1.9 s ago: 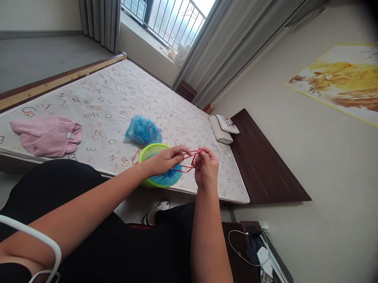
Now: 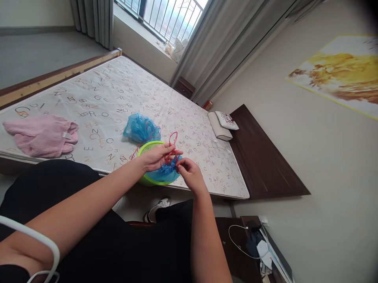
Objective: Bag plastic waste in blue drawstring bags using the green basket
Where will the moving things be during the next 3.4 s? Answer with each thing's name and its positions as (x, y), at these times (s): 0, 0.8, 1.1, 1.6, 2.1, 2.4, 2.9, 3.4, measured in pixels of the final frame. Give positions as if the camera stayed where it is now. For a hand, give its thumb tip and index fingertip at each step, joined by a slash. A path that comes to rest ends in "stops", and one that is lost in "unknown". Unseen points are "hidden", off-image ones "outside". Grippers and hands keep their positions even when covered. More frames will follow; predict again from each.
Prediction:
blue drawstring bag: (165, 171) (166, 171) (165, 172) (164, 163) stops
left hand: (176, 148)/(174, 150) (178, 155)/(174, 159) (182, 163)/(182, 166) (163, 148)/(162, 150) (158, 136)/(156, 140) (141, 123)/(149, 129) (147, 126)/(146, 134) (147, 161)/(145, 154)
right hand: (179, 166)/(177, 166) (183, 155)/(176, 156) (184, 152)/(180, 152) (202, 155)/(199, 154) (206, 155)/(201, 159) (213, 157)/(210, 156) (206, 157)/(205, 151) (171, 161)/(179, 150)

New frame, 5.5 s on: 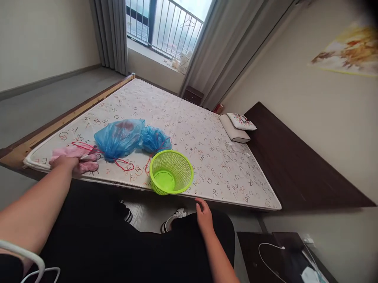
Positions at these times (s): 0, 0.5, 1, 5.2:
green plastic basket: (170, 173) (170, 173) (170, 173) (167, 190)
pink towel: hidden hidden (173, 173) (102, 155)

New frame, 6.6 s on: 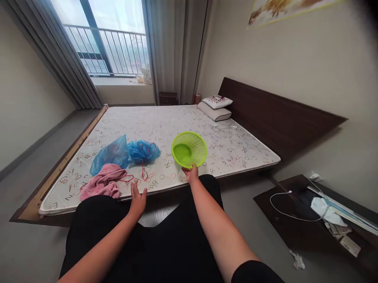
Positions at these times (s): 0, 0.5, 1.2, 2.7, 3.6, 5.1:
green plastic basket: (188, 151) (195, 147) stops
blue drawstring bag: (143, 152) (143, 152) (141, 154) (150, 153) (149, 158) (154, 165)
right hand: (191, 165)/(191, 163) (195, 155)/(196, 158) (183, 155)/(183, 156) (160, 161)/(164, 161) (159, 163)/(157, 163) (162, 163)/(161, 164)

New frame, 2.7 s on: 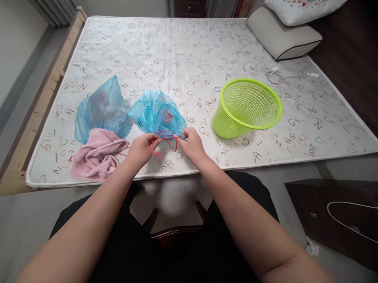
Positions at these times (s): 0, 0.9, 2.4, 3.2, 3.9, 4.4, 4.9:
blue drawstring bag: (158, 115) (158, 123) (165, 134) (165, 139) (169, 156) (174, 150) (175, 143)
left hand: (162, 140)/(161, 142) (158, 134)/(154, 135) (165, 155)/(163, 146) (171, 151)/(166, 133) (165, 171)/(160, 172) (150, 134)/(147, 129) unknown
right hand: (178, 137)/(185, 139) (176, 144)/(172, 142) (179, 139)/(178, 139) (169, 179)/(174, 181) (180, 142)/(181, 140) (186, 116)/(193, 121) (182, 122)/(181, 122)

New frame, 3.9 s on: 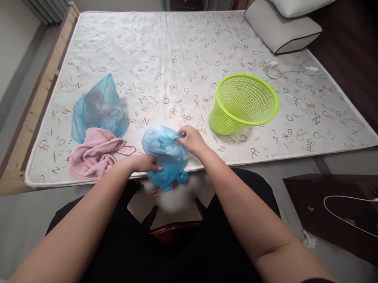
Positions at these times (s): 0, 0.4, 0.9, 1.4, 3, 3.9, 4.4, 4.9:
blue drawstring bag: (165, 154) (170, 148) (174, 140) (166, 134) (158, 134) (172, 153) (169, 170) (162, 172)
left hand: (161, 169)/(157, 171) (145, 133)/(142, 128) unknown
right hand: (175, 140)/(176, 138) (179, 114)/(186, 118) (174, 120)/(172, 120) (162, 134)/(165, 118) (171, 136)/(173, 143) (164, 171)/(166, 172) (165, 169)/(163, 171) unknown

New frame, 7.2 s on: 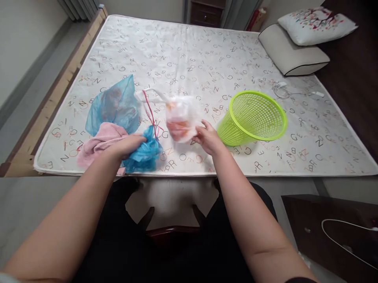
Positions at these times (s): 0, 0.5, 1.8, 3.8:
blue drawstring bag: (144, 154) (159, 159) (164, 161) (186, 178)
white plastic bag with orange contents: (180, 119) (144, 116) stops
left hand: (146, 141)/(145, 141) (165, 149)/(170, 147) (160, 169)/(159, 165) (173, 197)/(178, 198)
right hand: (195, 128)/(198, 119) (179, 143)/(173, 145) (213, 118)/(217, 118) (216, 124)/(218, 121)

